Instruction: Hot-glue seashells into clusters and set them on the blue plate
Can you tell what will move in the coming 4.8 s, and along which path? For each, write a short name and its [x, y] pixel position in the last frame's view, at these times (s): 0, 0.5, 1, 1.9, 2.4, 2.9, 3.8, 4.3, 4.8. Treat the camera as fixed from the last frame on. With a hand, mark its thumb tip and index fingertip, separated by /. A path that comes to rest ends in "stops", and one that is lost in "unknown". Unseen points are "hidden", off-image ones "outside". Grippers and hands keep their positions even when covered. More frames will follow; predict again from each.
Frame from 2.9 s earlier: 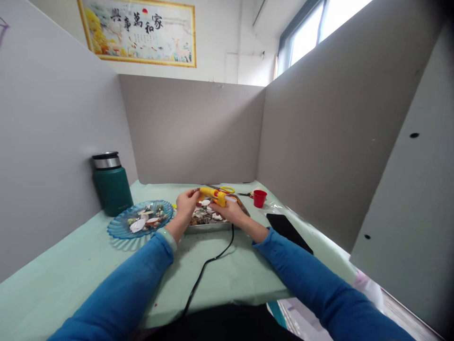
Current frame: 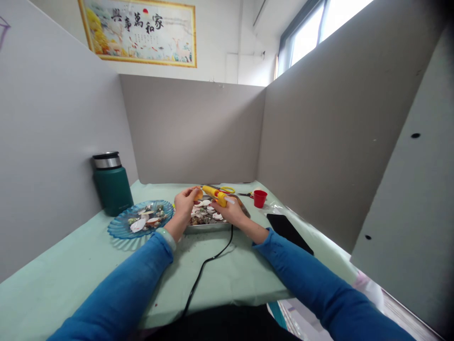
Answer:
yellow hot glue gun: [216, 194] [214, 195] [215, 195] [227, 186] [228, 185] [227, 187] [216, 194] stops
orange scallop shell: [198, 195] [197, 196] [198, 196] [211, 203] [211, 203] [206, 200] [199, 197] stops
left hand: [201, 187]/[199, 188] [202, 188]/[201, 188] [201, 189]/[202, 189] [215, 195]/[215, 196] [216, 197]/[216, 197] [211, 193]/[209, 194] [203, 189]/[201, 191] stops
right hand: [212, 203]/[213, 204] [210, 205]/[212, 206] [209, 205]/[212, 205] [218, 196]/[220, 194] [218, 196]/[220, 192] [218, 193]/[219, 193] [213, 205]/[214, 205] stops

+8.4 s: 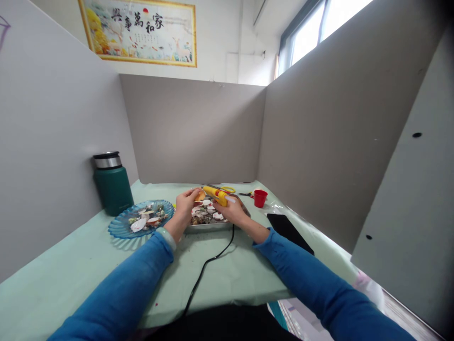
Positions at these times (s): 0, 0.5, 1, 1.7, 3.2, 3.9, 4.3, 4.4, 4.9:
yellow hot glue gun: [217, 194] [217, 193] [215, 194] [228, 186] stops
orange scallop shell: [200, 196] [200, 195] [201, 197] [210, 200] [211, 203] stops
left hand: [202, 189]/[201, 190] [202, 189]/[201, 190] [204, 189]/[204, 190] [214, 194]/[214, 194] [213, 193]/[211, 197] [212, 194]/[210, 198] [212, 191]/[212, 196] [212, 191]/[213, 196] [217, 200]/[216, 201]
right hand: [214, 203]/[214, 203] [214, 203]/[215, 203] [213, 204]/[214, 204] [220, 194]/[222, 193] stops

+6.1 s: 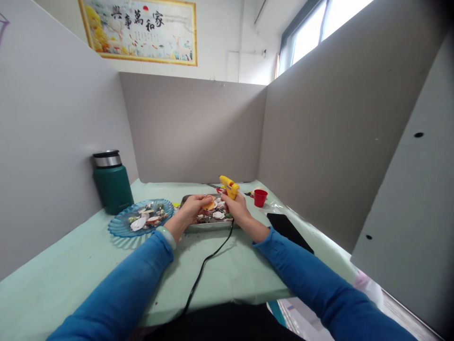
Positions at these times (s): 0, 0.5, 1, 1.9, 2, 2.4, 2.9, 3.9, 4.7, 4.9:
orange scallop shell: [209, 204] [175, 193] [163, 210] stops
left hand: [216, 198]/[214, 200] [181, 194]/[178, 193] [169, 199]/[167, 200] [196, 209]/[203, 207] [197, 208]/[203, 206] [203, 216]/[207, 217] [206, 217]/[207, 213] [199, 216]/[201, 218] stops

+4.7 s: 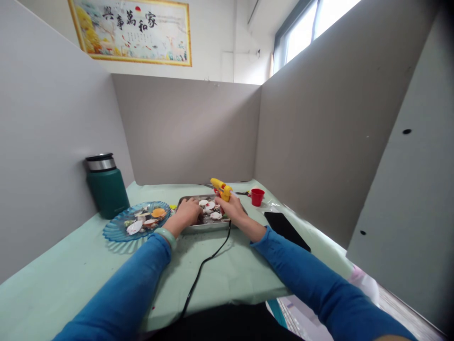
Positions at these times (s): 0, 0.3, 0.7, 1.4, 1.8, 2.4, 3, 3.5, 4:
left hand: [198, 217]/[201, 217] [197, 217]/[199, 219] [208, 207]/[209, 207] [209, 205]/[210, 205] [200, 212]/[201, 214] [199, 213]/[201, 214] [213, 208]/[209, 205] [212, 211]/[208, 207] [205, 212]/[207, 212]

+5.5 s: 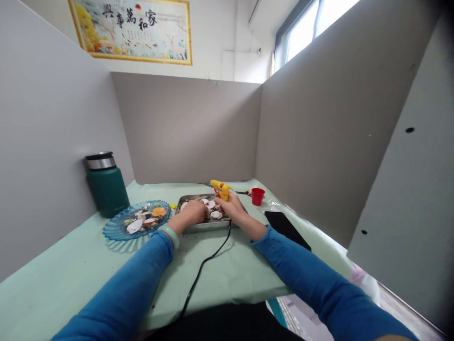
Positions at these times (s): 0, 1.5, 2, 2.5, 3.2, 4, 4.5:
off-white shell: hidden hidden hidden hidden hidden [198, 217] [210, 206]
left hand: [203, 217]/[207, 218] [213, 207]/[210, 207] [213, 199]/[209, 201] [196, 203]/[197, 207] [194, 217]/[193, 207] [195, 215]/[198, 213] [214, 203]/[211, 201]

